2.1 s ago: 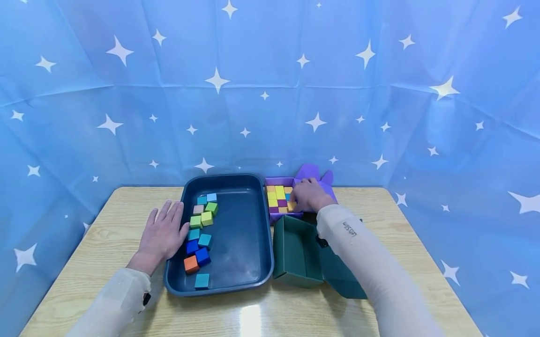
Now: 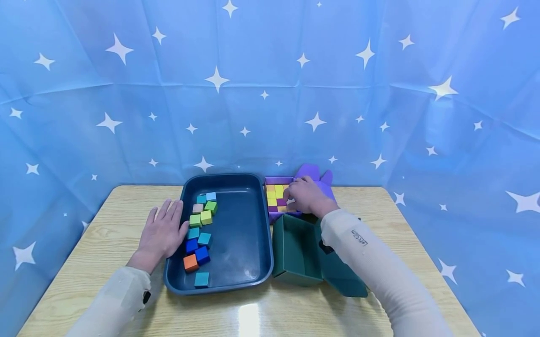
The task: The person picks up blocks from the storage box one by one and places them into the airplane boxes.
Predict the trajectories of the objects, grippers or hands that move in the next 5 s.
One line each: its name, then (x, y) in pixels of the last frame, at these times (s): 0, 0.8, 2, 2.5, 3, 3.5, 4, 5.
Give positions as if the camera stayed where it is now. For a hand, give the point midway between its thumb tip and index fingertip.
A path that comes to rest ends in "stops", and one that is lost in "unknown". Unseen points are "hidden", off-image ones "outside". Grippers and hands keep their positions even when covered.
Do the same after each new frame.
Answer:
purple cardboard box: (294, 197) (295, 195) (313, 196) (316, 195) (323, 195) (334, 195) (349, 195) (356, 197)
right hand: (291, 205) (286, 214) (295, 206) (299, 208) (308, 207) (321, 205) (337, 207) (345, 210)

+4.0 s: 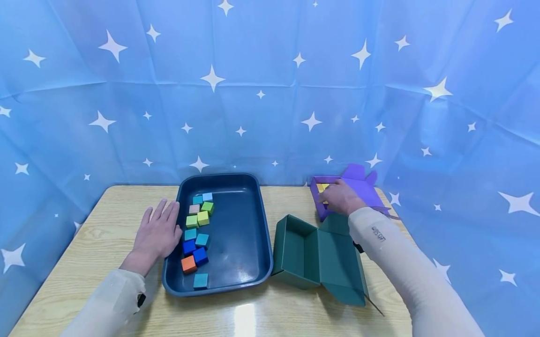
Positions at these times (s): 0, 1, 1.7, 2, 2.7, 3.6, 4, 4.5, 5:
dark green cardboard box: (316, 256) (316, 256) (314, 256) (317, 253) (309, 245) (306, 235) stops
right hand: (332, 207) (341, 210) (288, 244) (282, 267) (289, 278) (282, 266) (274, 246) (227, 208) (217, 201)

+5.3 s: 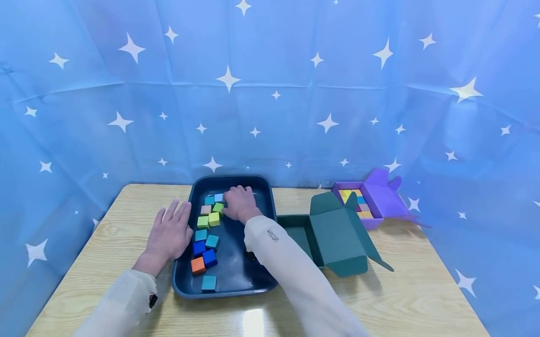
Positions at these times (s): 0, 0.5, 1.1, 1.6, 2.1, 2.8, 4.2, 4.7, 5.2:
green block: (219, 209) (218, 208) (244, 195) (285, 203) (284, 226) (282, 233) hidden (282, 232) (282, 232)
right hand: (228, 206) (228, 207) (254, 194) (294, 201) (294, 225) (293, 233) (253, 220) (216, 234) (211, 240)

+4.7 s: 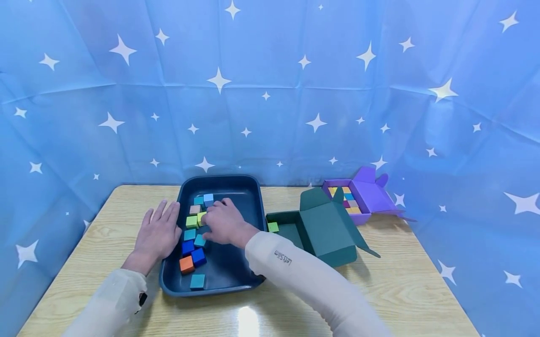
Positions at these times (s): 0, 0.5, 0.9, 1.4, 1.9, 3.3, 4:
teal block: (200, 241) (200, 240) (199, 240) (199, 240) (203, 233) (283, 220) (283, 227)
right hand: (208, 232) (203, 238) (203, 239) (204, 239) (208, 233) (290, 220) (289, 227)

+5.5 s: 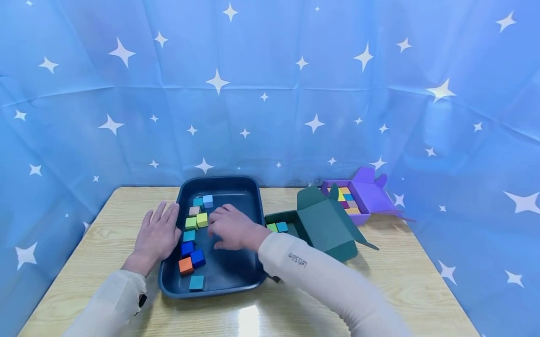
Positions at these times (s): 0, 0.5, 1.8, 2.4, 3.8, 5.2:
dark blue block: (197, 258) (197, 257) (197, 257) (225, 228) (293, 224) (290, 226)
right hand: (218, 244) (201, 255) (203, 257) (232, 227) (299, 224) (291, 218)

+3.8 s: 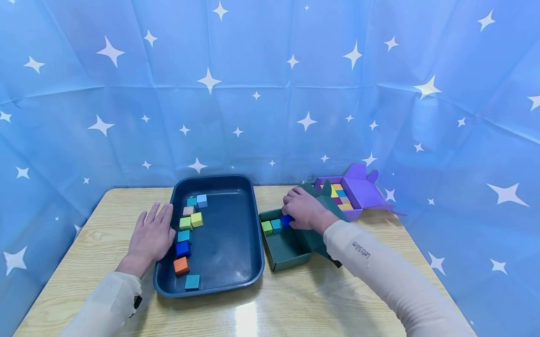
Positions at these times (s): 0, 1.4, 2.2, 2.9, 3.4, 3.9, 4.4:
teal block: (192, 282) (192, 282) (192, 282) (192, 281) (192, 281) (203, 269) (237, 226)
right hand: (293, 221) (285, 215) (209, 270) (197, 281) (196, 282) (208, 273) (242, 229)

